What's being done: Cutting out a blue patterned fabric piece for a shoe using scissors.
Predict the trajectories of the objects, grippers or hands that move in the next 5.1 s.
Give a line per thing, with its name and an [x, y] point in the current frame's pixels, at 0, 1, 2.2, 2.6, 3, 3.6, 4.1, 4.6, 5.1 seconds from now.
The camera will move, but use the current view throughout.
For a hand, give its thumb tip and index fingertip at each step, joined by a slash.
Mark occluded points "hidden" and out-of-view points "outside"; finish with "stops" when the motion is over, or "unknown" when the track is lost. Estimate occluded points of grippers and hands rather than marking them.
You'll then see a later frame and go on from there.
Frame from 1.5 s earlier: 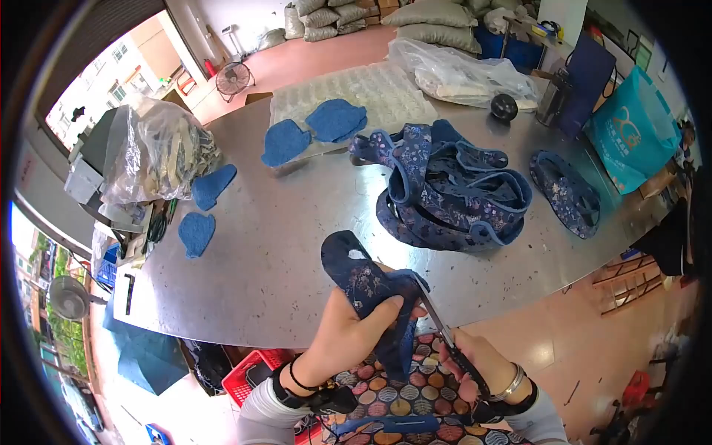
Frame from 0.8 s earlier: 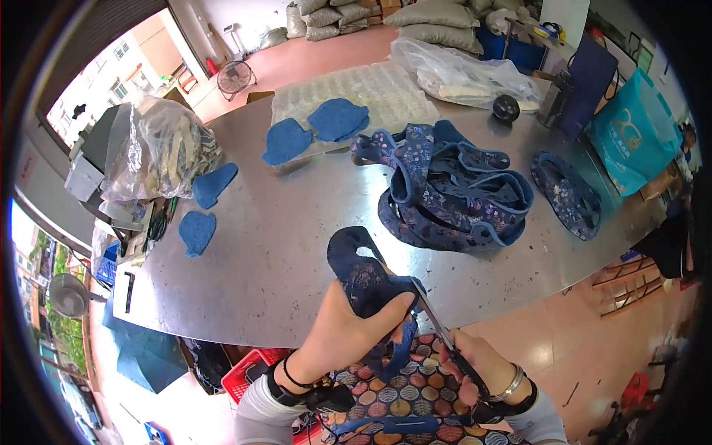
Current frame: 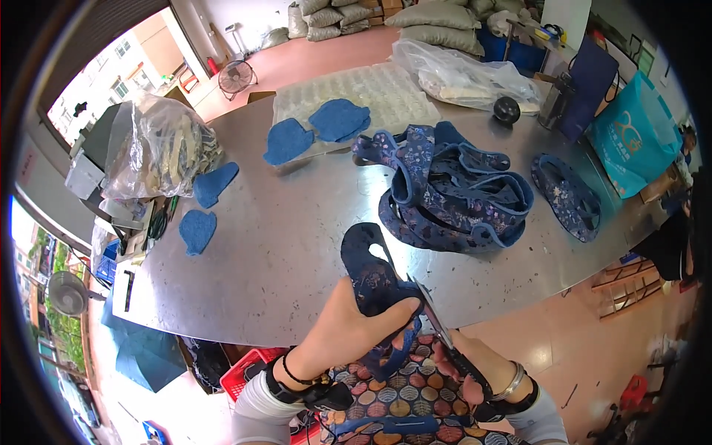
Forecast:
blue floral fabric shoe upper: [376, 284] [383, 279] [389, 279] [391, 277] [390, 277] [388, 278] [382, 285] [371, 294] [375, 295]
black-handled scissors: [445, 339] [460, 340] [467, 344] [464, 346] [464, 346] [463, 346] [444, 353] [446, 356] [452, 363]
left hand: [413, 301]/[405, 313] [406, 302]/[395, 303] [399, 307]/[385, 296] [401, 307]/[392, 296] [401, 307]/[392, 296] [396, 312]/[390, 297] [391, 296]/[402, 273] [380, 316]/[385, 283] [386, 326]/[393, 304]
right hand: [450, 337]/[435, 360] [464, 337]/[453, 363] [474, 395]/[473, 356] [465, 346]/[462, 370] [464, 382]/[465, 364] [466, 374]/[469, 366] [447, 343]/[435, 367] [445, 351]/[435, 364] [450, 355]/[440, 371]

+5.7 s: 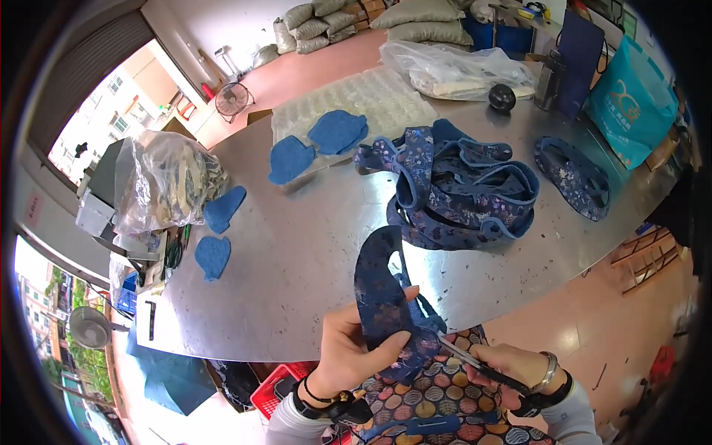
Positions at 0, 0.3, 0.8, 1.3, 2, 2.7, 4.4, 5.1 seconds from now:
blue floral fabric shoe upper: [392, 306] [393, 314] [378, 304] [399, 293] [396, 294] [390, 301] [395, 310] [398, 311]
black-handled scissors: [477, 365] [478, 370] hidden hidden [441, 340] [438, 346] [472, 362] [470, 363]
left hand: [405, 338]/[410, 320] [408, 345]/[411, 326] [385, 320]/[371, 283] [389, 317]/[382, 279] [388, 307]/[382, 277] [377, 311]/[381, 289] [418, 321]/[409, 290] [417, 321]/[407, 287]
right hand: [471, 366]/[472, 376] [471, 396]/[470, 377] [455, 372]/[436, 361] [445, 385]/[442, 376] [451, 373]/[448, 375] [444, 387]/[437, 373] [465, 383]/[462, 372] [459, 363]/[453, 368]

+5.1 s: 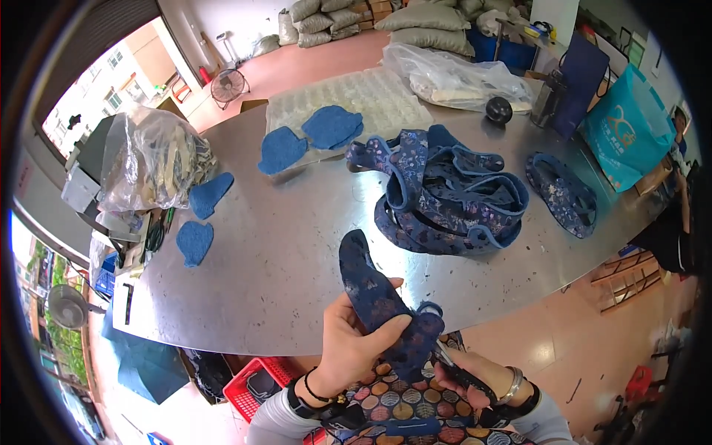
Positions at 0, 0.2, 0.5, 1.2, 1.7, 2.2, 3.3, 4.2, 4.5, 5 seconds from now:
blue floral fabric shoe upper: [385, 308] [384, 308] [382, 308] [370, 305] [376, 313] [377, 314] [364, 308] [350, 306] [359, 310] [361, 307]
black-handled scissors: [451, 366] [449, 365] [449, 365] [447, 342] [453, 374] [451, 377] [439, 352] [412, 353] [419, 364] [421, 360]
right hand: [440, 365]/[434, 370] [441, 361]/[434, 372] [439, 390]/[438, 371] [452, 339]/[438, 365] [454, 367]/[438, 381] [459, 393]/[451, 386] [444, 370]/[431, 374] [397, 395]/[377, 359] [433, 407]/[391, 378] [429, 412]/[401, 379]

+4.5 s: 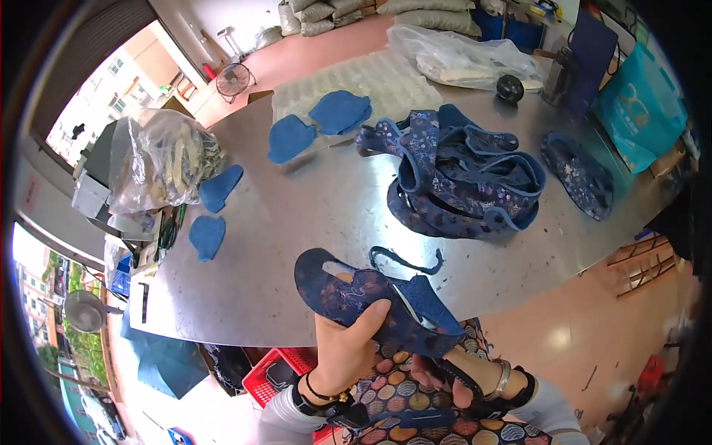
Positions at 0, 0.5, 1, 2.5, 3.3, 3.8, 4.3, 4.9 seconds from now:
blue floral fabric shoe upper: [373, 300] [375, 297] [376, 295] [373, 293] [370, 282] [381, 293] [389, 298] [388, 285]
black-handled scissors: [436, 354] [438, 350] [436, 338] [459, 311] [460, 358] [458, 298] [523, 269] [513, 274]
left hand: [384, 303]/[370, 281] [387, 302]/[373, 276] [383, 300]/[370, 275] [360, 293]/[349, 271] [349, 283]/[358, 253] [374, 323]/[379, 268] [351, 316]/[340, 272] [380, 312]/[366, 265]
right hand: [449, 400]/[408, 368] [445, 405]/[418, 369] [456, 380]/[415, 358] [461, 322]/[446, 340] [480, 381]/[484, 346] [447, 304]/[419, 324] [466, 290]/[489, 279] [473, 267]/[484, 265]

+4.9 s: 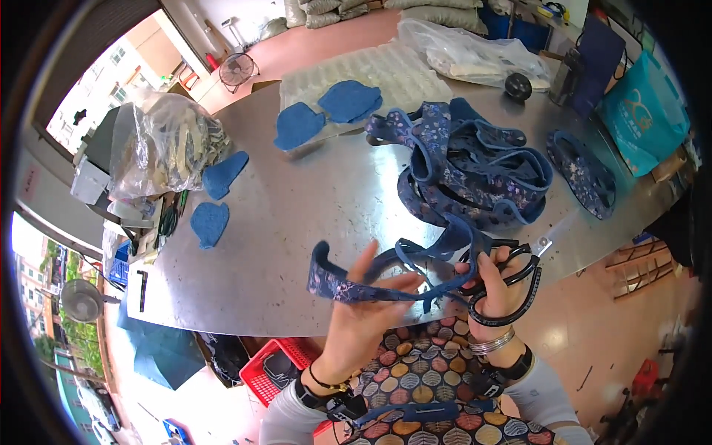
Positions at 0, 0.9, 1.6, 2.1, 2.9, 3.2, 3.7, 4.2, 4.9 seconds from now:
blue floral fabric shoe upper: [400, 273] [383, 281] [389, 280] [384, 286] [365, 286] [371, 293] [388, 285] [386, 288] [372, 288]
black-handled scissors: [523, 264] [475, 318] [431, 337] [440, 318] [458, 294] [468, 303] [460, 291] [462, 287] [425, 312]
left hand: [394, 299]/[378, 251] [384, 307]/[375, 239] [392, 310]/[376, 239] [397, 319]/[350, 239] [345, 279]/[316, 226] [334, 269]/[295, 220] [386, 321]/[383, 278] [384, 325]/[375, 279] [364, 302]/[366, 275]
right hand: [485, 256]/[495, 255] [495, 366]/[452, 339] [438, 397]/[413, 342] [465, 359]/[427, 349] [427, 333]/[444, 300] [430, 345]/[440, 318] [414, 333]/[427, 311] [414, 327]/[421, 317] [409, 350]/[419, 324]

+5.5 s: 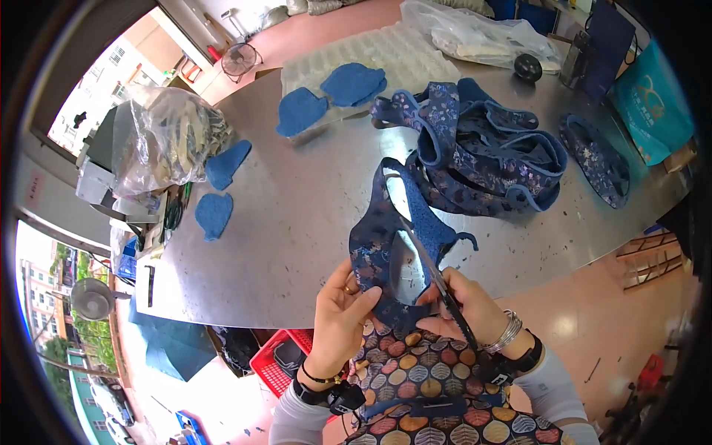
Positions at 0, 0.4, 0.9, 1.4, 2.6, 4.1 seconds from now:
blue floral fabric shoe upper: [392, 254] [390, 256] [386, 263] [389, 272] [397, 265] [405, 265]
black-handled scissors: [441, 287] [482, 266] [451, 348] [456, 354] [456, 348] [459, 348]
left hand: [378, 290]/[371, 254] [367, 291]/[367, 260] [369, 299]/[356, 254] [375, 308]/[354, 266] [383, 298]/[368, 270] [399, 300]/[386, 264]
right hand: [422, 327]/[433, 299] [438, 317]/[453, 288] [445, 388]/[434, 353] [455, 398]/[444, 361] [451, 393]/[446, 343] [447, 383]/[446, 355]

